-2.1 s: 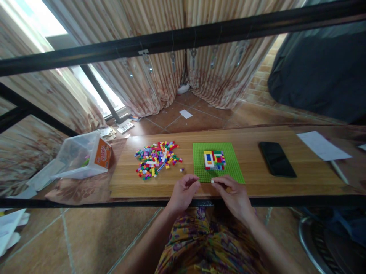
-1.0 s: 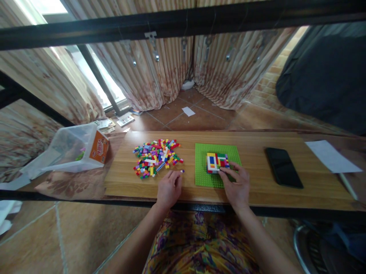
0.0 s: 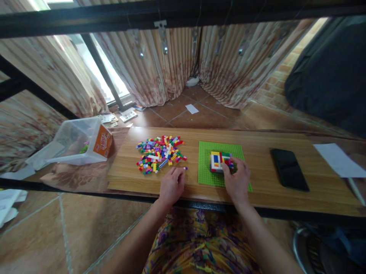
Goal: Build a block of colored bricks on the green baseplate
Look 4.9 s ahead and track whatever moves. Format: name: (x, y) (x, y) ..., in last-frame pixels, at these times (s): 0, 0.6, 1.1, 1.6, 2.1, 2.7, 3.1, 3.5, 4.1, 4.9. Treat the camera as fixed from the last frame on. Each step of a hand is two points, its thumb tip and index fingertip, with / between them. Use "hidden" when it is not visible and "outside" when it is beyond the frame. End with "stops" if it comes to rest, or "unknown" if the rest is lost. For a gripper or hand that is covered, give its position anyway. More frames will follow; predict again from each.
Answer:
small purple brick: (186, 168) (186, 167) (184, 171) (207, 184) (206, 180) (188, 175) (189, 175) (190, 175) (190, 175) (194, 177)
tiny white brick: (184, 168) (185, 165) (194, 173) (209, 184) (220, 183) (223, 166) (231, 166) (224, 164) (223, 163) hidden
left hand: (183, 174)/(186, 174) (185, 172)/(185, 165) (188, 171)/(190, 171) (213, 184)/(211, 185) (211, 186)/(208, 181) (190, 176)/(192, 177) (191, 176)/(193, 177) (191, 177)/(193, 177) (191, 177)/(194, 177) (192, 181)/(194, 167)
right hand: (224, 163)/(230, 158) (222, 164)/(226, 159) (232, 171)/(229, 166) (211, 185)/(203, 180) (219, 185)/(215, 185) (224, 168)/(221, 167) (232, 167)/(231, 163) (226, 163)/(232, 157) (226, 163)/(230, 157) (196, 179)/(191, 180)

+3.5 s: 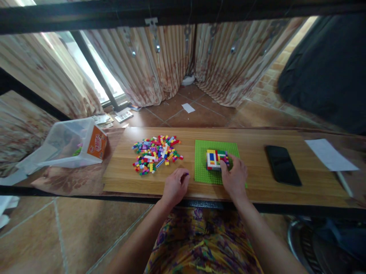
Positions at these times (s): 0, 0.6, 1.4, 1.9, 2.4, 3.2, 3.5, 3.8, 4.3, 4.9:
small purple brick: (186, 174) (186, 175) (191, 177) (224, 166) (221, 165) (223, 163) hidden hidden hidden hidden
left hand: (187, 176)/(190, 177) (188, 177)/(191, 176) (189, 180)/(190, 167) (190, 181)/(193, 171) (189, 180)/(193, 173) (189, 179)/(192, 172) (182, 182)/(185, 175) (176, 183)/(179, 178) (176, 183)/(179, 177) (176, 189)/(179, 182)
right hand: (222, 161)/(228, 155) (222, 161)/(225, 155) (192, 178)/(188, 179) (225, 167)/(223, 167) (222, 165)/(223, 163) (223, 163)/(226, 159) (235, 163)/(234, 162) (221, 159)/(225, 157) (221, 159)/(223, 157) (234, 177)/(234, 167)

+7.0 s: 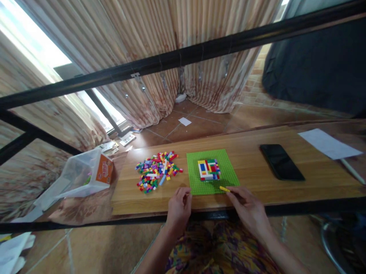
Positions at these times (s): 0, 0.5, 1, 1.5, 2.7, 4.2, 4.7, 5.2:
long yellow brick: (224, 189) (192, 197) (178, 182) stops
long light blue brick: (162, 180) (162, 180) (164, 181) (196, 196) (215, 176) (208, 179) stops
left hand: (190, 195)/(194, 194) (153, 196)/(152, 191) (162, 184)/(163, 184) (196, 197)/(198, 198) (209, 189)/(213, 177) (163, 191)/(166, 192) stops
right hand: (229, 193)/(226, 191) (196, 201)/(194, 198) (182, 187)/(180, 184) (202, 195)/(198, 194) (222, 177)/(219, 175) (193, 188)/(189, 188) (182, 172)/(180, 173) (181, 177)/(177, 178)

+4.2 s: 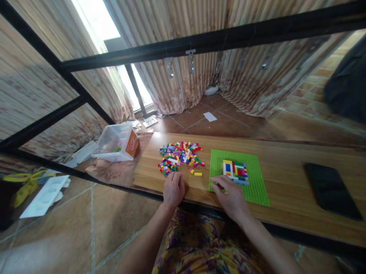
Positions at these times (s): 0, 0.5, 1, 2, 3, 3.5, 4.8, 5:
small red brick: (202, 164) (203, 165) (200, 167) (242, 178) (242, 178) (244, 173) hidden hidden
left hand: (181, 177)/(184, 179) (182, 180)/(185, 180) (182, 179)/(185, 180) (183, 178)/(185, 180) (183, 178)/(185, 179) (183, 178)/(185, 179) (188, 175)/(192, 171) (196, 170)/(200, 167)
right hand: (213, 184)/(209, 182) (203, 165)/(199, 165) (202, 170)/(197, 169) (246, 179)/(240, 179) (245, 178)/(244, 180) (246, 174)/(248, 177) (259, 177)/(255, 182) (258, 177)/(254, 182)

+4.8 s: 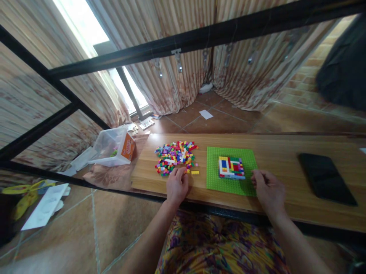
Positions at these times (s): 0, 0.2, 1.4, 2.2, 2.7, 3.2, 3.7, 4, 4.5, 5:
small pink brick: (196, 164) (196, 164) (244, 189) (245, 172) (244, 172) (244, 172) (245, 171) (245, 171) hidden hidden
left hand: (186, 175)/(189, 170) (193, 169)/(197, 165) (241, 192)/(246, 191) (205, 185)/(208, 186) (205, 185)/(208, 186) (205, 186)/(209, 186) (205, 186)/(209, 186) (204, 186)/(208, 186) (188, 179)/(191, 174) (194, 176)/(196, 175)
right hand: (255, 171)/(251, 177) (254, 171)/(251, 176) (247, 191)/(241, 191) (246, 173)/(243, 175) (244, 173)/(242, 174) (244, 172)/(244, 172) (243, 172)/(244, 171) (245, 172)/(245, 170) (272, 179)/(271, 179) (269, 181)/(266, 179)

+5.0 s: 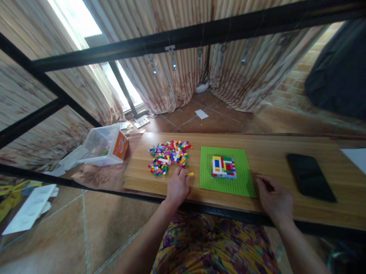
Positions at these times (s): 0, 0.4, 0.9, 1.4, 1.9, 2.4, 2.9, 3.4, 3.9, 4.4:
green baseplate with brick block: (225, 169) (225, 169) (225, 169) (225, 169) (225, 169) (225, 169) (225, 169) (225, 169) (225, 169) (233, 171)
long yellow brick: (190, 174) (214, 177) (218, 172) (218, 173) (219, 172) (219, 173) (219, 171) (219, 171) (219, 171) hidden
left hand: (188, 176)/(190, 175) (210, 177)/(213, 179) (215, 172)/(220, 172) (214, 173)/(218, 173) (215, 172)/(219, 172) (216, 172)/(218, 173) (216, 171)/(216, 173) (197, 172)/(199, 173) (206, 185)/(205, 178) (205, 164)/(209, 163)
right hand: (259, 180)/(257, 178) (258, 180)/(255, 178) (257, 179)/(255, 178) (257, 179)/(255, 178) (258, 179)/(255, 178) (258, 179)/(255, 178) (257, 179)/(254, 178) (256, 180)/(253, 177) (248, 189)/(246, 184) (215, 201)/(210, 195)

